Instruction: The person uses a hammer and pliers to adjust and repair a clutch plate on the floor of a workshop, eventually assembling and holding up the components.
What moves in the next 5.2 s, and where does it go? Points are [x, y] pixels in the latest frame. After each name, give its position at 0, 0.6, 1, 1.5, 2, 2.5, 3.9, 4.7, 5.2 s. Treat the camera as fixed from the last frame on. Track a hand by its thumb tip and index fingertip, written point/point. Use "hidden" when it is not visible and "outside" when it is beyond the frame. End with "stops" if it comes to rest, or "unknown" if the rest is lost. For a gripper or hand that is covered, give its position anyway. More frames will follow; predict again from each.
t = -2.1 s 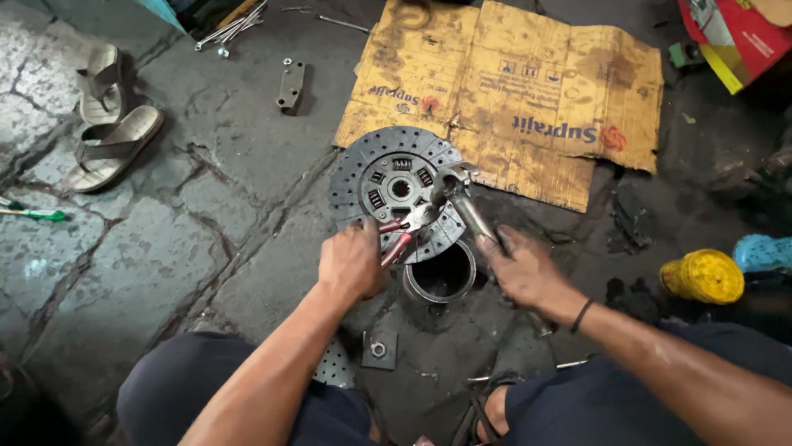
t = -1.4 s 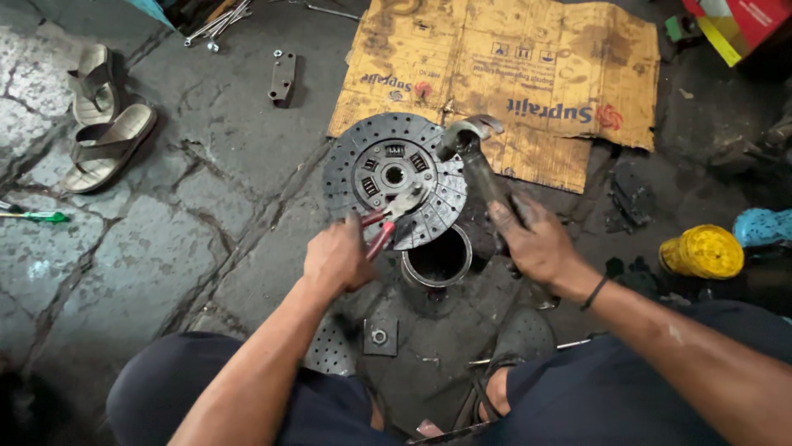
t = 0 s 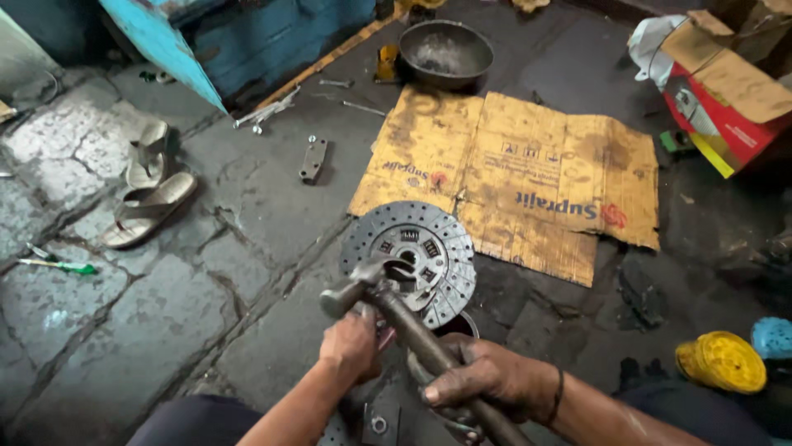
steel claw hammer: [421, 341] [430, 345] [422, 376] [426, 384] [436, 384] [457, 286] [476, 276] [474, 289] [538, 276]
red-handled pliers: [390, 330] [398, 318] [389, 326] [397, 309] [397, 311] [397, 307] [399, 314] [383, 314] [343, 287]
left hand: [381, 332]/[367, 321] [377, 355]/[373, 322] [372, 344]/[365, 313] [371, 338]/[363, 315] [371, 350]/[361, 316] [368, 332]/[363, 313] [369, 333]/[365, 312] [370, 357]/[366, 328] [365, 331]/[356, 327]
right hand: [434, 396]/[440, 386] [445, 304]/[451, 292] [437, 321]/[395, 304] [430, 329]/[395, 331] [429, 343]/[412, 315] [458, 314]/[467, 280] [468, 311]/[489, 285] [468, 258]/[472, 287] [525, 259]/[521, 269]

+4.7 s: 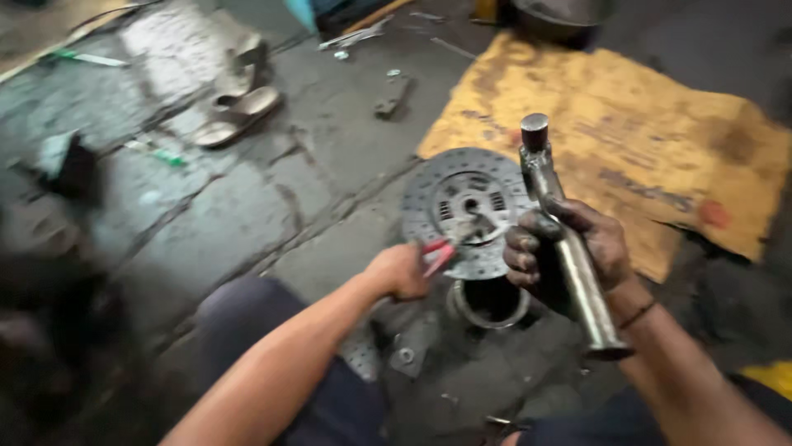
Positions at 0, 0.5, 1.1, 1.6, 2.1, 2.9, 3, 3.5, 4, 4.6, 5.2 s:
steel claw hammer: [563, 235] [633, 239] [607, 246] [613, 231] [602, 221] [637, 226] [639, 227] [624, 258] [629, 305] [602, 297] [544, 270]
red-handled pliers: [445, 248] [414, 212] [430, 193] [418, 158] [418, 165] [395, 159] [396, 158] [474, 226] [471, 259] [461, 266] [464, 258]
small metal punch: hidden [421, 178] [434, 155] [417, 97] [416, 114] [381, 112] [386, 111] [509, 198] [503, 225] [496, 251] hidden
left hand: [425, 285]/[425, 258] [428, 259]/[420, 254] [452, 222]/[430, 225] [438, 179]/[482, 166] [440, 184]/[472, 178] [420, 169]/[437, 167] [427, 166]/[450, 163] [448, 261]/[438, 233] [435, 295]/[431, 261] [435, 290]/[428, 256] [430, 291]/[431, 255]
right hand: [564, 201]/[562, 233] [623, 218]/[615, 228] [587, 225]/[571, 229] [618, 220]/[580, 214] [605, 208]/[567, 210] [637, 211]/[601, 215] [641, 211]/[605, 214] [616, 232]/[603, 245] [608, 291]/[604, 304] [590, 288]/[583, 298] [539, 300]/[566, 278]

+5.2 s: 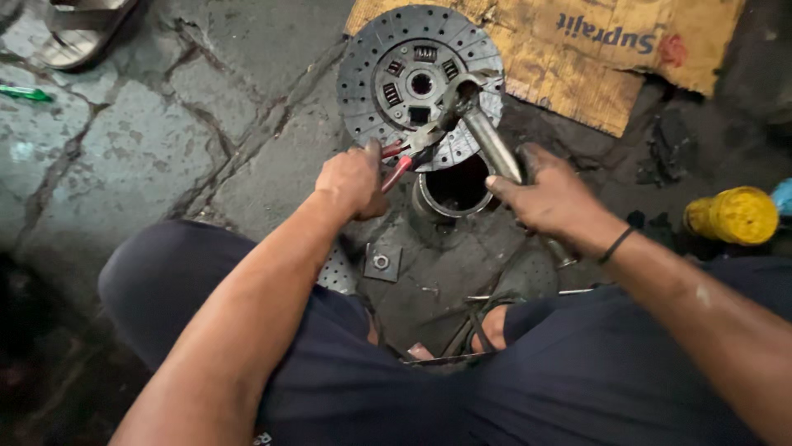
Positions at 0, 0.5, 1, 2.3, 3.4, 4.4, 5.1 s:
steel claw hammer: [495, 149] [480, 155] [502, 173] [483, 138] hidden [528, 141] [526, 159]
left hand: [374, 194]/[369, 154] [377, 190]/[368, 149] [376, 187]/[371, 145] [373, 173]/[369, 144] [382, 184]/[370, 134] [375, 174]/[364, 141] [381, 190]/[362, 155]
right hand: [493, 183]/[518, 153] [484, 176]/[508, 171] [514, 208]/[535, 199] [495, 184]/[505, 164] [554, 155]/[567, 166] [529, 174]/[543, 201] [521, 187]/[532, 216]

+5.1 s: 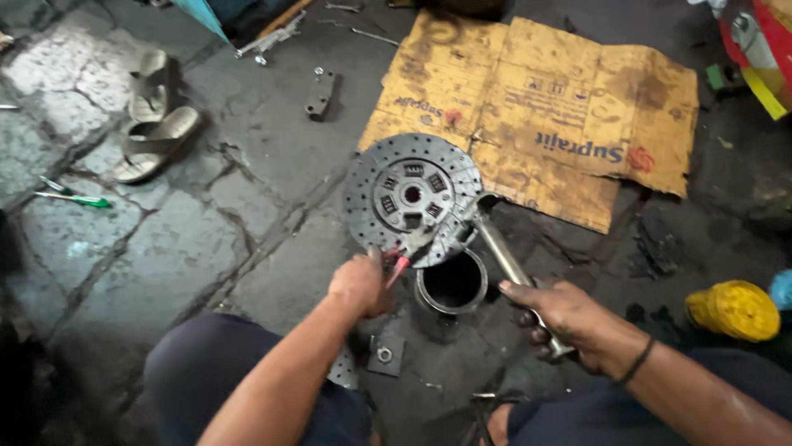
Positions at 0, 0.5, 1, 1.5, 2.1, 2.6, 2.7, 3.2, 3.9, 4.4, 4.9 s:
steel claw hammer: [505, 260] [482, 240] [508, 229] [538, 215] [515, 271] [506, 243] [508, 244] [503, 264] [521, 250] [509, 271] [509, 271]
red-handled pliers: [403, 255] [408, 247] [405, 252] [402, 250] [401, 264] [389, 237] [388, 224] [388, 186] [340, 168] [376, 180] [382, 182]
small metal punch: hidden hidden [432, 230] hidden hidden [421, 207] [420, 187] [407, 135] [335, 138] [378, 145] [387, 146]
left hand: [387, 290]/[370, 259] [385, 279]/[375, 249] [394, 276]/[373, 247] [381, 280]/[369, 254] [390, 314]/[372, 267] [375, 290]/[349, 239] [371, 282]/[347, 226] [390, 243]/[360, 209] [365, 206]/[362, 210] [396, 212]/[381, 229] [401, 209]/[382, 204]
right hand: [503, 284]/[518, 310] [490, 285]/[503, 275] [532, 241]/[544, 248] [532, 271]/[542, 276] [510, 302]/[529, 322] [508, 285]/[527, 300] [517, 287]/[527, 284] [520, 306]/[520, 290] [526, 291]/[544, 268] [492, 187]/[492, 197] [479, 199]/[482, 212]

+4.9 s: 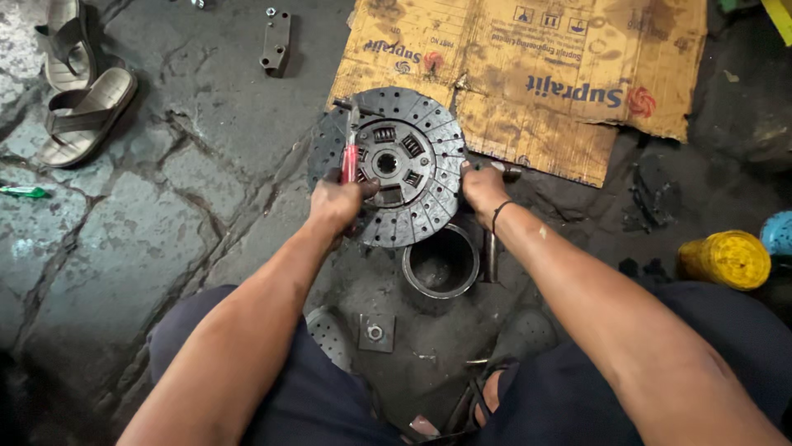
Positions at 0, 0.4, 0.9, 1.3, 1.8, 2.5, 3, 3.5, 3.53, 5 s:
red-handled pliers: [350, 151] [355, 155] [367, 148] [322, 189] [271, 228] [385, 190] [470, 235] [462, 234] [461, 232] [464, 206]
small metal punch: [354, 108] [358, 111] [379, 88] [370, 122] [297, 177] [432, 139] [533, 188] [516, 186] [516, 185] hidden
left hand: [373, 183]/[352, 177] [377, 188]/[359, 187] [389, 188]/[361, 173] [311, 259]/[289, 210] [174, 277]/[113, 285] [363, 253]/[350, 205] [430, 291]/[437, 237] [433, 293]/[434, 240] [431, 292]/[432, 240] [434, 259]/[438, 207]
right hand: [461, 163]/[465, 177] [465, 164]/[469, 178] [432, 145]/[453, 91] outside/[293, 397] unknown

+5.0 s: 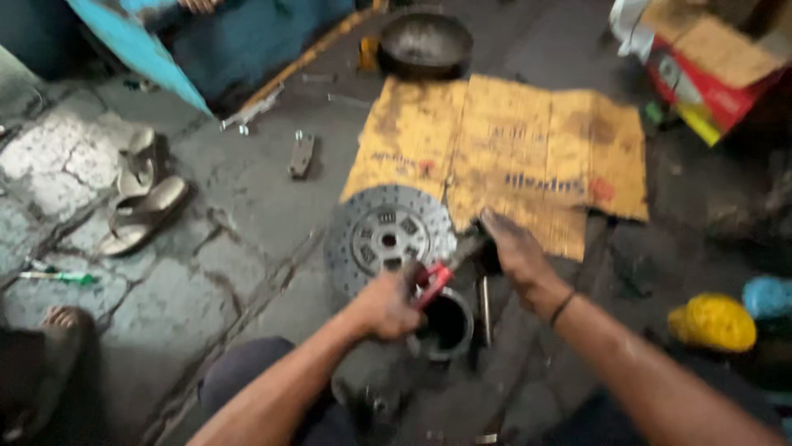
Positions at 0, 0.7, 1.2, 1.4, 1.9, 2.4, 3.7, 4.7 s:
steel claw hammer: [485, 301] [481, 294] [486, 278] [489, 256] [465, 261] [463, 233] [489, 291] [454, 241]
red-handled pliers: [441, 274] [389, 307] [384, 299] [383, 301] [391, 303] [395, 305] [388, 301] [380, 315]
left hand: [419, 317]/[421, 276] [368, 344]/[360, 315] [366, 338]/[355, 312] [364, 343]/[353, 313] [369, 338]/[361, 308] [368, 321]/[366, 307] [365, 323]/[358, 304] [367, 336]/[355, 307]
right hand: [489, 214]/[479, 221] [472, 334]/[500, 324] [477, 299]/[477, 308] [479, 279]/[486, 296] [461, 281]/[481, 292] [459, 266]/[470, 277] [478, 304]/[495, 306] [311, 259]/[377, 122]

